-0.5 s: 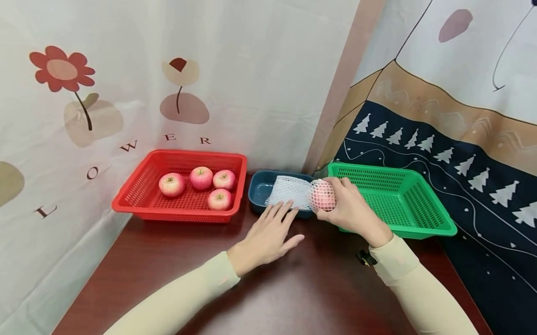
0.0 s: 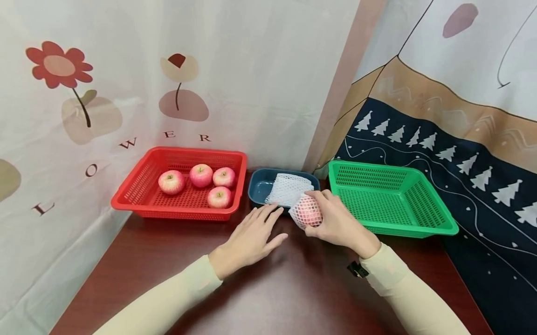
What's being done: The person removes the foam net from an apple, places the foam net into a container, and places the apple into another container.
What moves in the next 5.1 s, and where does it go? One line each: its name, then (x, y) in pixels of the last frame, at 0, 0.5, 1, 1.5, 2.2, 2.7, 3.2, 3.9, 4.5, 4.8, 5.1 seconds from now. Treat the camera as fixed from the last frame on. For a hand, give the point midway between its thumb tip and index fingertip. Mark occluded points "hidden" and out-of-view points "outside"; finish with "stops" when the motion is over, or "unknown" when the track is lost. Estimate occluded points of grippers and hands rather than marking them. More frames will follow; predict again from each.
red-yellow apple: (310, 211) (295, 229) (287, 240) (287, 242) (287, 240) (287, 238) (281, 239) (272, 240) (268, 235) (264, 233) (262, 232)
white foam net: (306, 211) (292, 229) (283, 241) (283, 242) (283, 241) (282, 238) (281, 237) (281, 237) (281, 233) (279, 231) (277, 231)
left hand: (277, 223) (262, 227) (257, 231) (255, 235) (258, 239) (261, 239) (267, 237) (270, 241) (268, 237) (264, 233) (262, 233)
right hand: (298, 210) (285, 227) (276, 241) (275, 242) (275, 241) (274, 240) (269, 241) (267, 236) (266, 234) (272, 234) (277, 233)

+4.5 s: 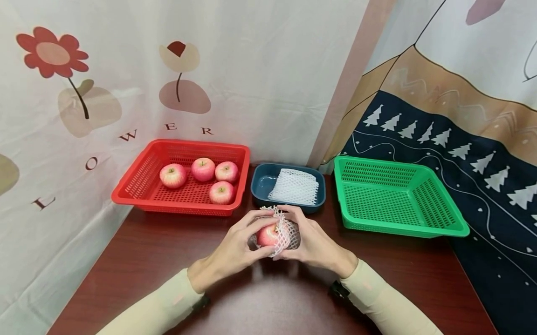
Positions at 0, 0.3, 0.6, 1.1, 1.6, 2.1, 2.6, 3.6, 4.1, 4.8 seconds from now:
red-yellow apple: (271, 234) (267, 232) (264, 231) (261, 230) (261, 229) (259, 224) (258, 221) (257, 216) (254, 214) (254, 212)
white foam net: (284, 233) (282, 230) (280, 230) (279, 232) (282, 232) (288, 233) (294, 229) (297, 182) (286, 171) (281, 166)
left hand: (271, 236) (267, 232) (264, 232) (260, 229) (260, 230) (256, 226) (260, 227) (260, 223) (257, 220) (257, 217)
right hand: (269, 233) (275, 233) (280, 232) (285, 232) (272, 230) (281, 229) (289, 224) (292, 185) (285, 168) (279, 163)

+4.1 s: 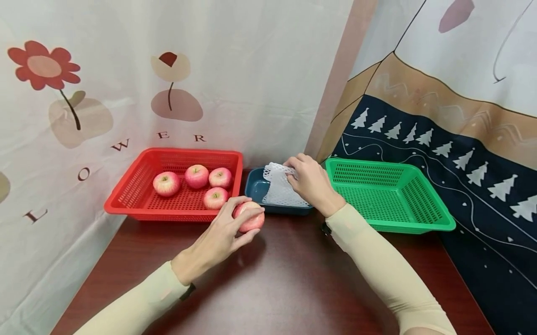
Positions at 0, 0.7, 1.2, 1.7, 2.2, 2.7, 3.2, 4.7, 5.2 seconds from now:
red-yellow apple: (249, 217) (249, 215) (244, 210) (239, 205) (233, 198) (222, 192) (217, 191) (193, 179) (190, 182)
left hand: (253, 223) (252, 220) (248, 214) (243, 209) (237, 200) (223, 191) (216, 186) (195, 178) (191, 179)
right hand: (279, 171) (272, 166) (269, 179) (267, 190) (269, 192) (271, 189) (272, 186) (299, 188) (313, 187)

